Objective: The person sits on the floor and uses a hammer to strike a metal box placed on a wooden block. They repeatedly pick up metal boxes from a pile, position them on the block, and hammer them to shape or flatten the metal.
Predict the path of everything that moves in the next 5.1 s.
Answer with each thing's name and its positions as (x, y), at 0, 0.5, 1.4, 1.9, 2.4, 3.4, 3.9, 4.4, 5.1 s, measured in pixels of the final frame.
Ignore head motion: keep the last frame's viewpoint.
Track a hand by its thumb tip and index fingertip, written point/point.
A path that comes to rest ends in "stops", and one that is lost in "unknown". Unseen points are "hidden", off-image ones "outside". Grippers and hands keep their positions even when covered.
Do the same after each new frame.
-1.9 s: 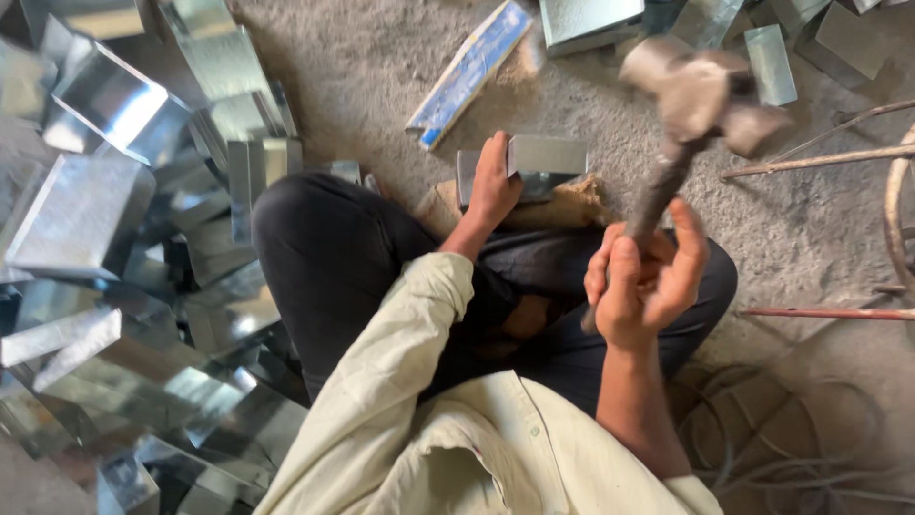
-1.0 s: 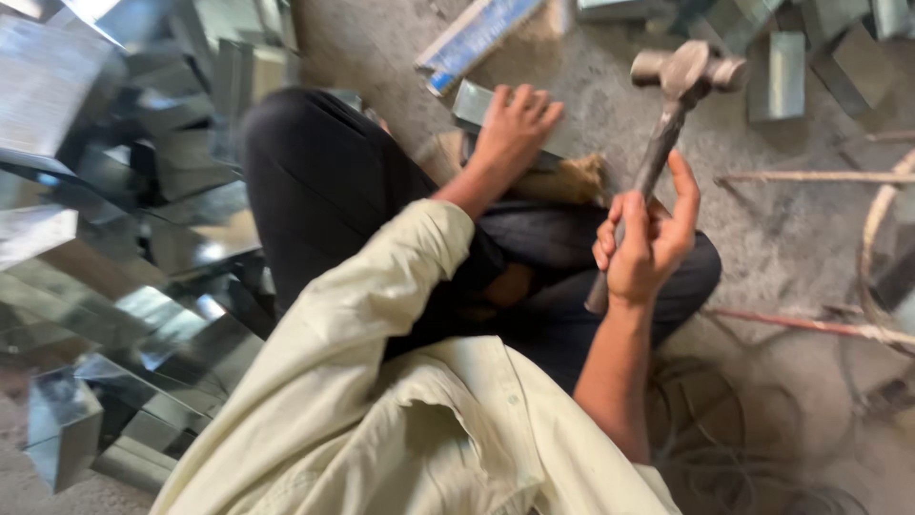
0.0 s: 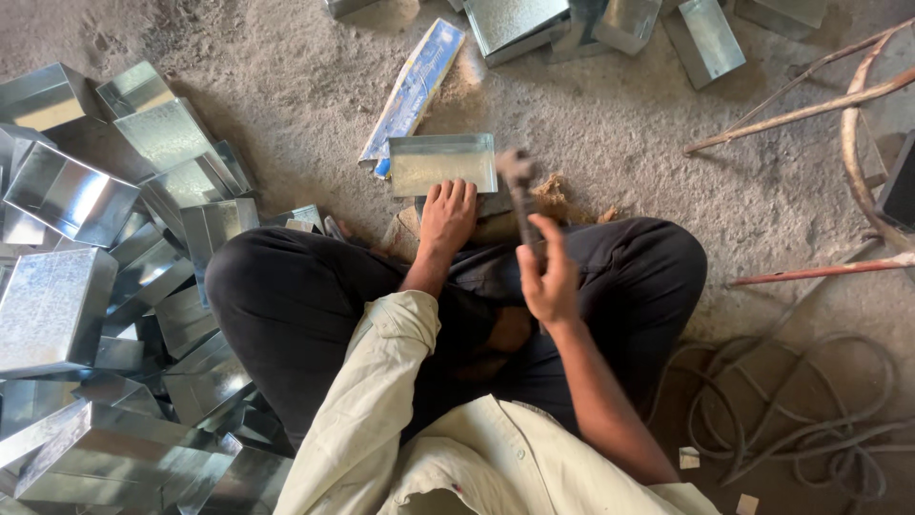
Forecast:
ball-peen hammer: (528, 229) (649, 220) (579, 230) (529, 247) (551, 236) (517, 210) hidden hidden (500, 232)
open sheet-metal box: (442, 164) (442, 183) (439, 179) (427, 171) (471, 148) (466, 128) (443, 147) (474, 183) (444, 143)
left hand: (469, 198)/(467, 190) (474, 157)/(461, 173) (471, 148)/(459, 163) (469, 137)/(456, 149) (423, 146)/(440, 171) (421, 138)/(438, 163) (465, 122)/(464, 130) (459, 159)/(457, 142) (406, 153)/(424, 161)
right hand: (519, 246)/(530, 214) (615, 268)/(666, 232) (562, 265)/(587, 232) (521, 263)/(535, 229) (537, 280)/(565, 239) (504, 233)/(521, 204) (530, 157)/(545, 136) (474, 128)/(479, 115) (485, 247)/(498, 216)

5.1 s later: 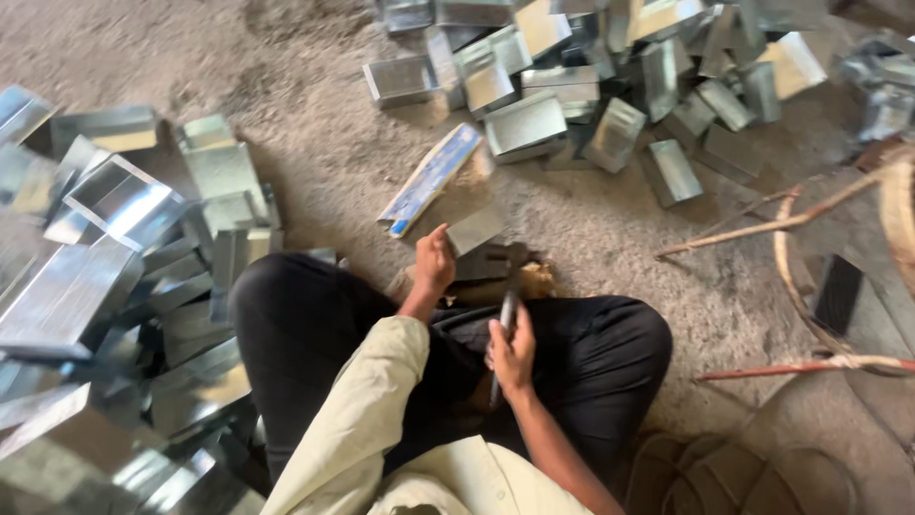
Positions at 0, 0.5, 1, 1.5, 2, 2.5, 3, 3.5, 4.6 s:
ball-peen hammer: (508, 315) (485, 296) (503, 300) (532, 304) (511, 326) (501, 321) (498, 325) (496, 325) (490, 313)
open sheet-metal box: (473, 233) (470, 219) (491, 236) (447, 230) (461, 246) (455, 217) hidden hidden hidden
open sheet-metal box: (64, 298) (64, 298) (64, 298) (64, 298) (64, 298) (64, 298) (64, 298) (64, 298) (76, 267)
left hand: (442, 233)/(452, 245) (432, 218)/(446, 237) (452, 225)/(458, 241) (473, 249)/(475, 242) (438, 246)/(435, 215) (434, 213)/(423, 189) (475, 198)/(483, 189) (172, 350)/(119, 336) (126, 281)/(19, 248)
right hand: (493, 325)/(508, 301) (478, 295)/(503, 264) (488, 287)/(503, 257) (525, 291)/(546, 271) (499, 313)/(526, 287) (493, 302)/(516, 281) (487, 308)/(508, 284) (486, 310)/(505, 291) (475, 307)/(487, 282)

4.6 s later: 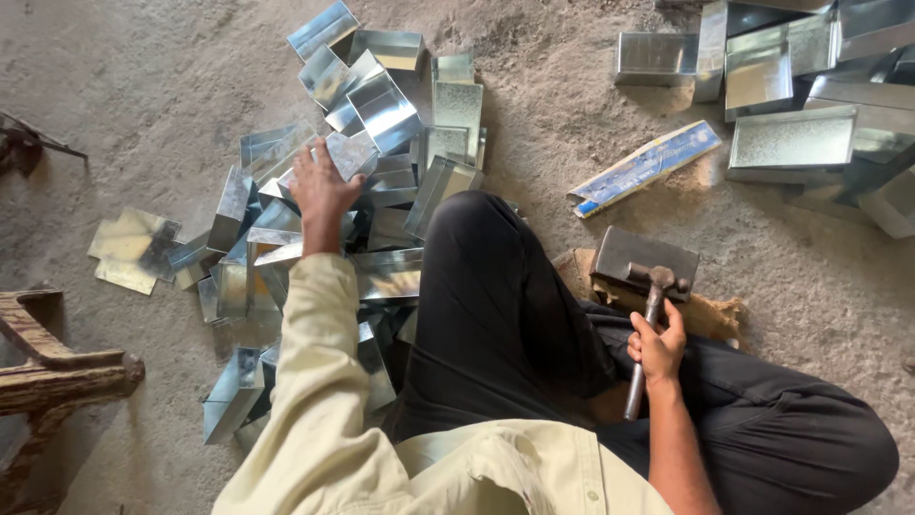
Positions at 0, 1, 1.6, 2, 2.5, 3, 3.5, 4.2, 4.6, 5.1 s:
ball-peen hammer: (648, 329) (655, 343) (672, 322) (693, 297) (773, 309) outside (765, 282) (744, 289) (786, 302) (735, 333)
open sheet-metal box: (340, 160) (530, 98) (612, 250) (640, 230) (642, 226) (701, 262) (704, 266) (704, 260) (643, 239) (640, 241)
left hand: (363, 181)/(315, 136) (503, 113)/(492, 72) (622, 238)/(651, 232) (670, 228)/(687, 205) (670, 226)/(677, 221) (662, 266)/(670, 240) (663, 267)/(673, 245) (663, 263)/(673, 240) (668, 242)/(670, 237) (657, 235)/(672, 214)
right hand: (633, 316)/(657, 297) (645, 325)/(670, 307) (668, 306)/(707, 283) (675, 298)/(718, 278) (748, 301)/(828, 288) (875, 324)/outside (740, 295)/(805, 266) (733, 290)/(779, 258) (766, 307)/(832, 283) (726, 323)/(771, 302)

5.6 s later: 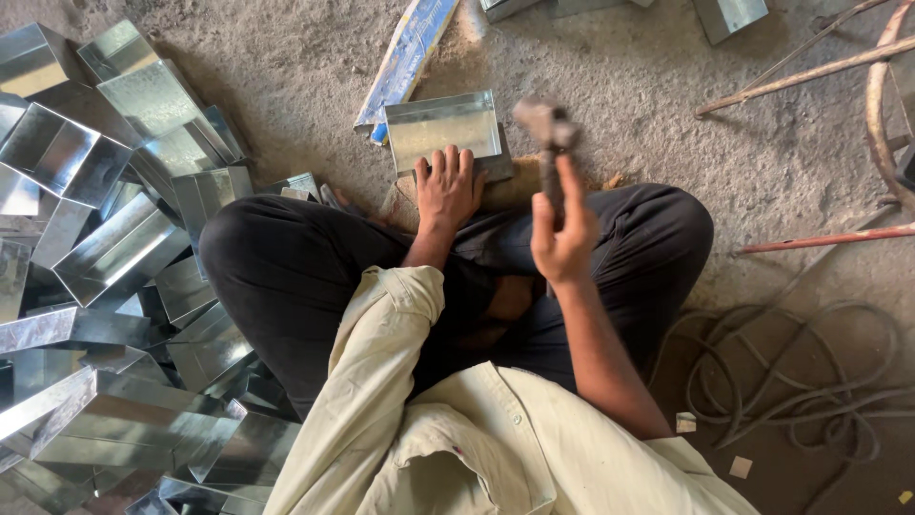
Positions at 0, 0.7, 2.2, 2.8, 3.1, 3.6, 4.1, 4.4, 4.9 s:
ball-peen hammer: (550, 189) (607, 213) (519, 251) (558, 237) (569, 230) (564, 195) (563, 184) (560, 202) (501, 189)
open sheet-metal box: (443, 133) (448, 161) (486, 146) (435, 167) (439, 185) (444, 168) (444, 157) (496, 135) (503, 135)
left hand: (484, 173)/(463, 158) (476, 121)/(458, 148) (440, 144)/(449, 165) (461, 156)/(477, 129) (450, 160)/(468, 131) (468, 145)/(475, 122) (469, 140)/(468, 134) (470, 155)/(451, 117) (475, 158)/(464, 130)
right hand: (544, 197)/(563, 159) (592, 221)/(637, 180) (508, 250)/(515, 208) (551, 237)/(567, 196) (557, 238)/(577, 199) (556, 195)/(575, 151) (550, 176)/(565, 129) (557, 217)/(587, 158) (491, 195)/(497, 146)

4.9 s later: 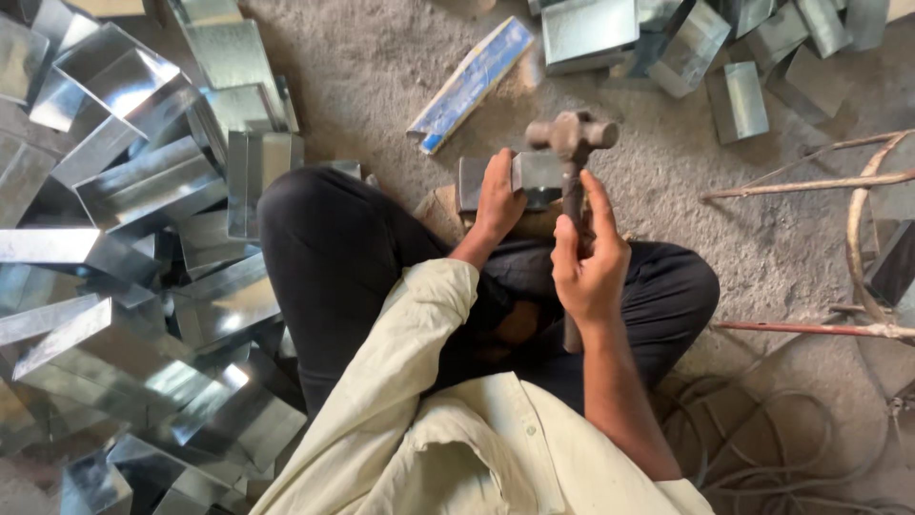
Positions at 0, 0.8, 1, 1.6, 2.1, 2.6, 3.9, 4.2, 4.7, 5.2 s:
ball-peen hammer: (572, 217) (662, 234) (654, 233) (744, 269) (594, 263) (627, 270) (595, 247) (553, 252) (545, 262) (542, 245)
open sheet-metal box: (549, 173) (504, 158) (504, 155) (502, 163) (500, 175) (536, 169) (488, 156) (497, 182) outside hidden
left hand: (517, 188)/(515, 160) (540, 181)/(534, 147) (535, 204)/(521, 176) (542, 138)/(506, 158) (533, 149)/(501, 166) (496, 158)/(501, 185) (522, 177)/(515, 172) (481, 172)/(467, 144) (636, 96)/(653, 39) (247, 74)/(163, 28)
right hand: (560, 222)/(579, 178) (652, 240)/(691, 201) (636, 255)/(676, 223) (707, 293)/(776, 270) (589, 260)/(610, 229) (613, 283)/(648, 244) (591, 242)/(609, 212) (549, 235)/(561, 212) (543, 244)/(552, 223) (533, 237)/(549, 216)

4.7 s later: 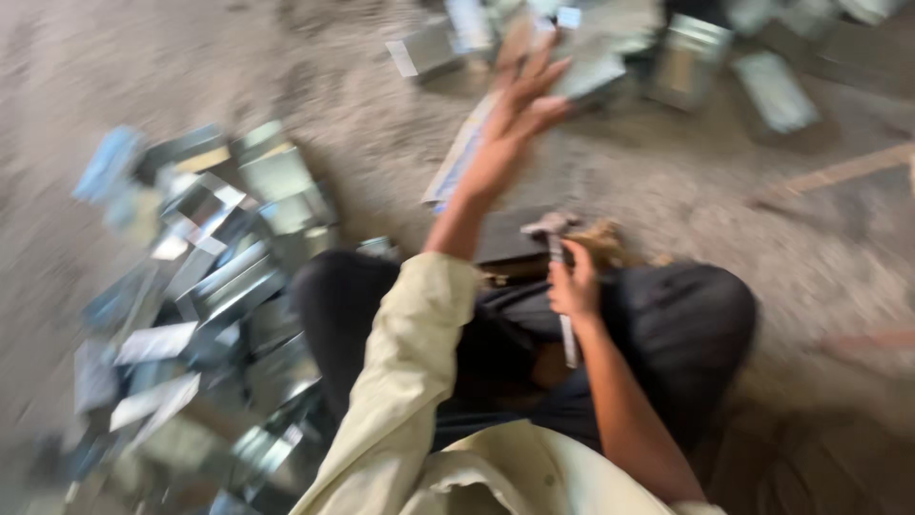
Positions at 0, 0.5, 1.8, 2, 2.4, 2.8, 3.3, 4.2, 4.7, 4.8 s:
ball-peen hammer: (560, 283) (561, 268) (560, 276) (559, 264) (545, 237) (599, 223) (570, 232) (529, 204) (542, 225) (568, 216)
open sheet-metal box: (204, 212) (204, 212) (498, 226) (496, 236) (493, 233) (496, 208) (493, 203) (533, 190) (511, 211) (490, 212)
left hand: (551, 113)/(555, 65) (287, 174)/(228, 157) (510, 221)/(520, 187) (499, 215)/(512, 190) (494, 215)/(509, 191) (514, 201)/(516, 190) (511, 192)/(512, 185) (514, 214)/(506, 189) (514, 206)/(508, 186) (512, 199)/(512, 191)
right hand: (553, 265)/(561, 245) (548, 261)/(563, 239) (552, 258)/(580, 234) (546, 259)/(574, 226) (537, 249)/(549, 210) (578, 228)/(615, 189) (565, 222)/(580, 183) (521, 215)/(530, 168) (531, 220)/(539, 174) (556, 223)/(573, 177)

